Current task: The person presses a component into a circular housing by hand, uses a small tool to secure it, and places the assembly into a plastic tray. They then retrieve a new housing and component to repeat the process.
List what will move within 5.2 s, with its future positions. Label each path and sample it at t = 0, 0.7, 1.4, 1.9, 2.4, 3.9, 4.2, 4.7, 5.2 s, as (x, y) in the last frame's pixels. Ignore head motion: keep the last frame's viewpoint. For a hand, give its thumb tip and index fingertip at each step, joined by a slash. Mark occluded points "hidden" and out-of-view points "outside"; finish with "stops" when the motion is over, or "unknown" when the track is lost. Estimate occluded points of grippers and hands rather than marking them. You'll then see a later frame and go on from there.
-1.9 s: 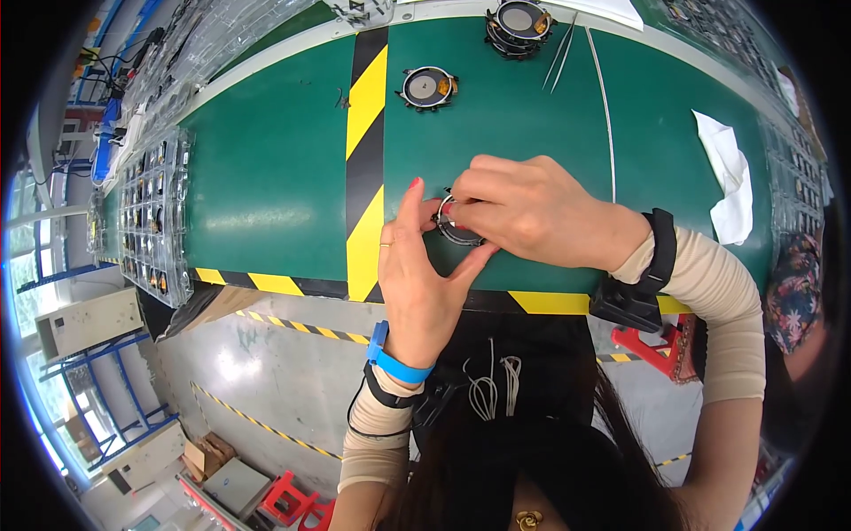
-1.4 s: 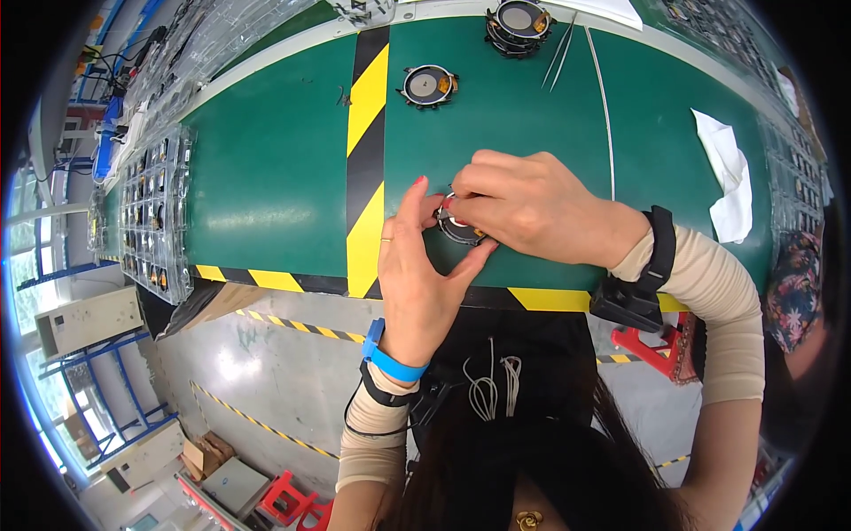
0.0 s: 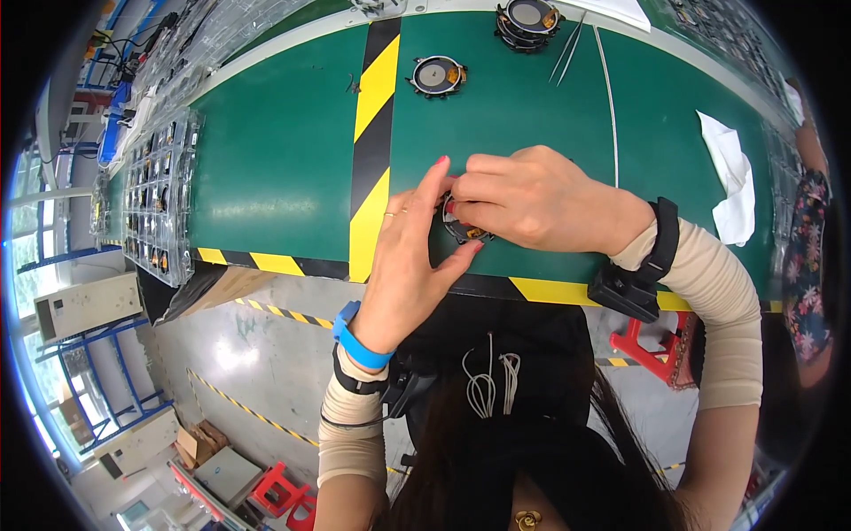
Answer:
round black watch housing: (464, 219) (462, 222) (461, 220) (475, 215) (448, 199) (470, 200) (471, 198) (465, 201) (473, 201)
small white stick tool: hidden hidden hidden (502, 227) (452, 219) (492, 204) (495, 202) (493, 190) (503, 154)
left hand: (470, 245)/(448, 154) (484, 242)/(434, 165) (474, 246)/(442, 161) (433, 235)/(437, 208) (408, 232)/(411, 238) (318, 75)/(318, 69) (318, 72)/(317, 65) (336, 80)/(336, 73) (321, 86)/(322, 89)
right hand: (482, 221)/(472, 208) (485, 224)/(470, 209) (477, 224)/(466, 213) (500, 247)/(491, 219) (467, 224)/(480, 207) (490, 213)/(498, 203) (489, 218)/(497, 205) (483, 215)/(490, 197) (492, 173)/(495, 154)

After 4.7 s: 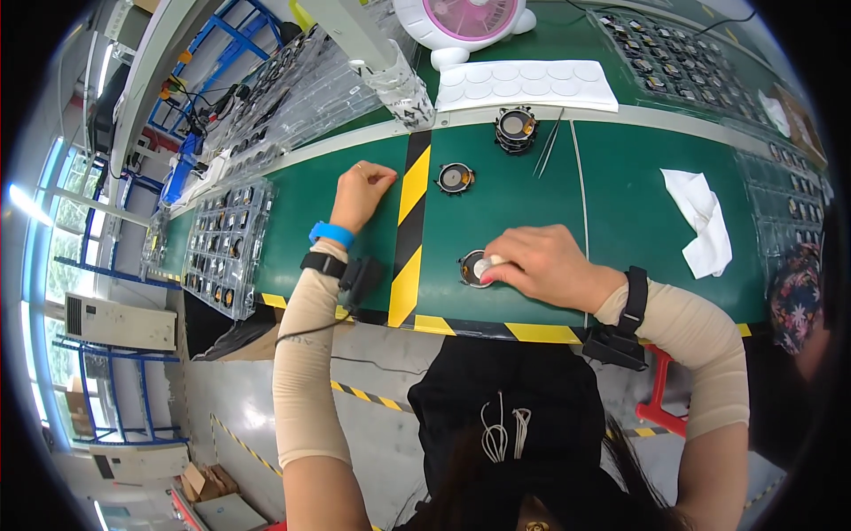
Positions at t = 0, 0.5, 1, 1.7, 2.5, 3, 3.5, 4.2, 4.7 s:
round black watch housing: (476, 268) (481, 268) (477, 269) (482, 270) (474, 282) (476, 280) (490, 279) stops
small white stick tool: (496, 260) (502, 233) (485, 262) (494, 287) (489, 286) (495, 287) (508, 280) (512, 272) (513, 274)
clear plastic tray of watch parts: (226, 248) (226, 248) (226, 248) (226, 248) (226, 248) (226, 248) (226, 242) (215, 229) (213, 220)
left hand: (387, 176)/(387, 169) (376, 179)/(377, 181) (488, 294)/(454, 222) (474, 272)/(475, 267) (492, 308)/(457, 227) (491, 303)/(457, 230) (251, 277)/(231, 276) (227, 263)/(219, 268) (206, 255)/(198, 261)
right hand: (489, 279)/(495, 265) (495, 247)/(497, 233) (484, 269)/(477, 259) (498, 293)/(493, 284) (489, 290)/(478, 281) (493, 285)/(484, 282) (504, 279)/(490, 278) stops

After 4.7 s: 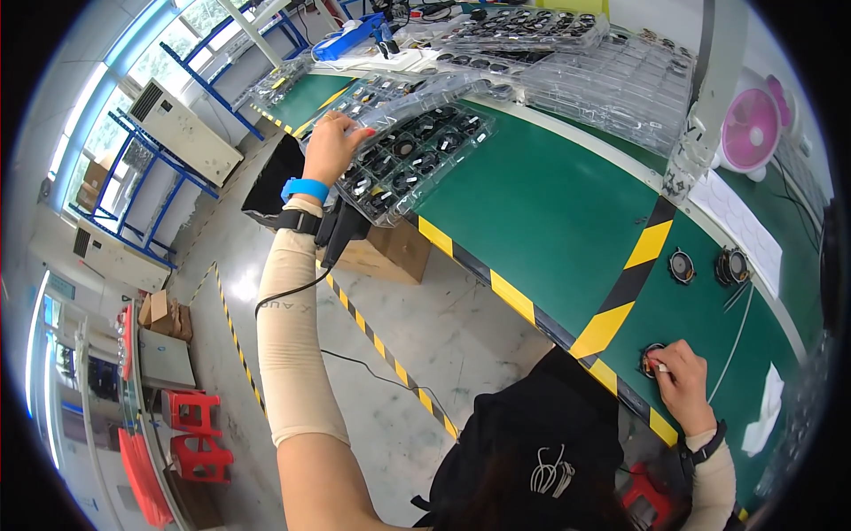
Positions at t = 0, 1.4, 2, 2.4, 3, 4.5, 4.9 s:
small white stick tool: (662, 368) hidden (447, 134) (446, 160) (650, 286) (667, 340) (645, 369)
clear plastic tray of watch parts: (388, 102) (392, 94) (391, 98) (392, 99) (401, 146) (435, 148) (435, 148)
left hand: (371, 131)/(353, 130) (367, 110)/(350, 110) (368, 112)/(351, 111) (379, 124)/(360, 123) (407, 194)/(392, 152) (632, 377)/(646, 350) (632, 381)/(645, 345)
right hand: (655, 364)/(653, 357) (426, 158)/(426, 150) (435, 143)/(436, 150) (436, 165)/(431, 156) (651, 292)/(644, 276) (659, 352)/(663, 341) (647, 378)/(651, 366)

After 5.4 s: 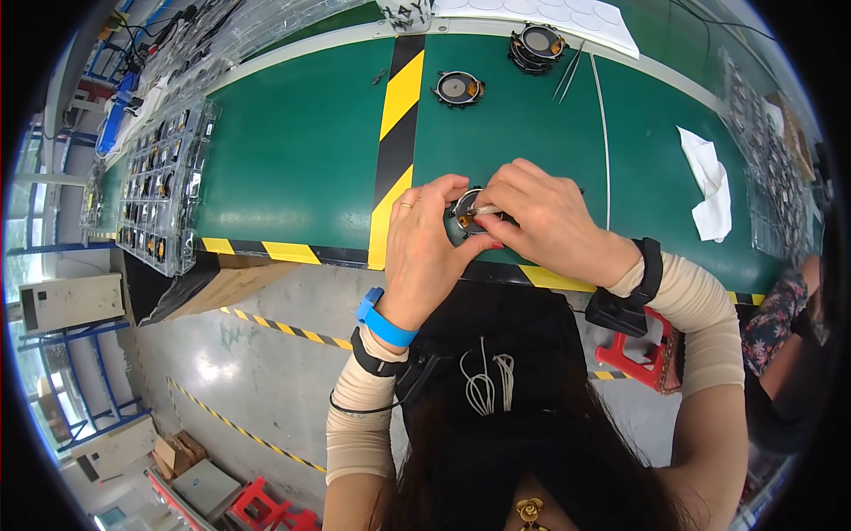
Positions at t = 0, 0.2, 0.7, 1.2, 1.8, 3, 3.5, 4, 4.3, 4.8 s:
clear plastic tray of watch parts: (162, 186) (162, 186) (154, 182) (136, 171) (134, 168) hidden hidden hidden (136, 165) (121, 174)
left hand: (494, 240)/(464, 183) (424, 215)/(388, 171) (200, 222)/(179, 218) (153, 210)/(147, 216) (126, 212)/(123, 222) unknown
right hand: (489, 219)/(487, 205) (497, 212)/(498, 203) (502, 216)/(501, 207) (501, 213)/(500, 203) (481, 224)/(477, 215) (431, 211)/(439, 194) (427, 210)/(437, 192) (435, 221)/(443, 208) (485, 221)/(484, 214) (490, 222)/(487, 212)

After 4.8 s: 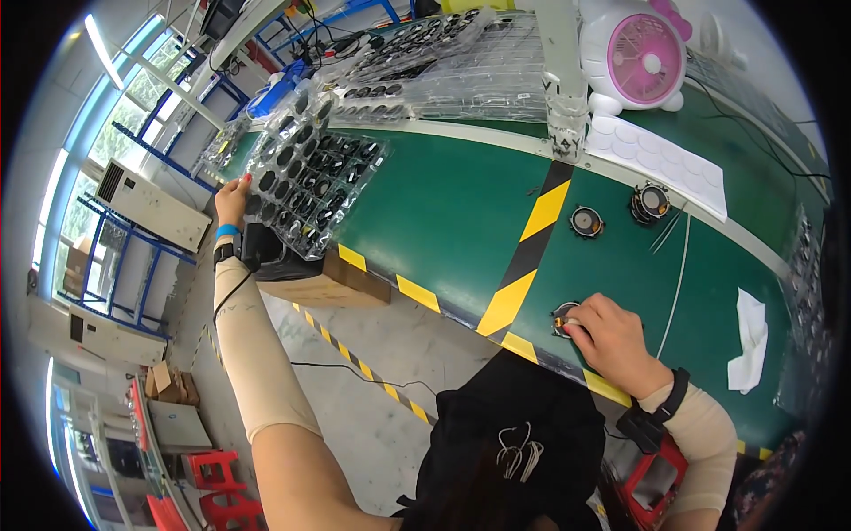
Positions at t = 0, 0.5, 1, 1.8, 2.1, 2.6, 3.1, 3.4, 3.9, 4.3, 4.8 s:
small white stick tool: (572, 323) hidden hidden (574, 314) (584, 301) (575, 348) (566, 339) (567, 327) (570, 304) hidden hidden
clear plastic tray of watch parts: (283, 149) (277, 149) (317, 178) stops
left hand: (249, 174)/(249, 183) (239, 173)/(240, 181) (366, 247)/(348, 215) (567, 345)/(571, 272) (563, 343)/(564, 289) (558, 320)/(560, 315) (550, 332)/(564, 286) (555, 345)/(569, 287) (553, 340)/(568, 273) stops

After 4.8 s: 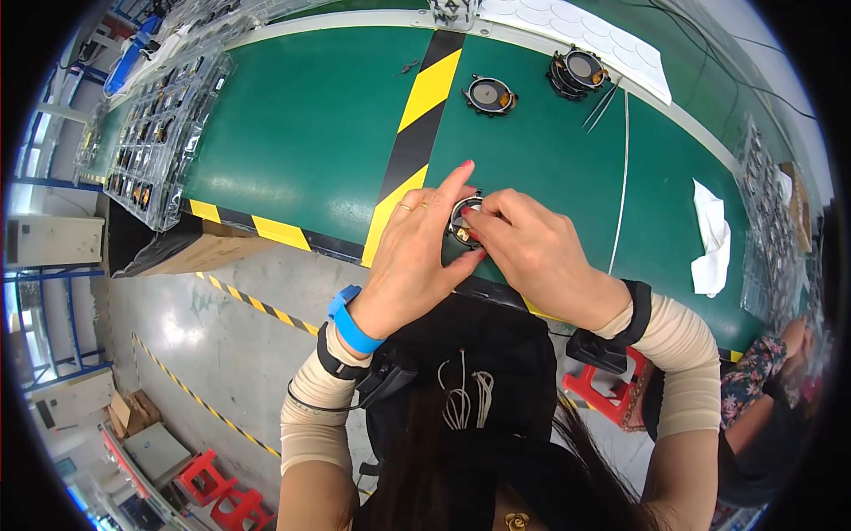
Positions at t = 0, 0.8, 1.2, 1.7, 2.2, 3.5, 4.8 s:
left hand: (472, 253)/(471, 162) (471, 253)/(466, 167) (469, 253)/(467, 174) (471, 253)/(468, 177) (470, 253)/(468, 182) (469, 253)/(466, 189) (465, 258)/(473, 230)
right hand: (485, 236)/(472, 219) (488, 240)/(472, 224) (489, 241)/(474, 224) (490, 240)/(474, 223) (489, 242)/(472, 223) (490, 241)/(473, 226) (497, 222)/(494, 206)

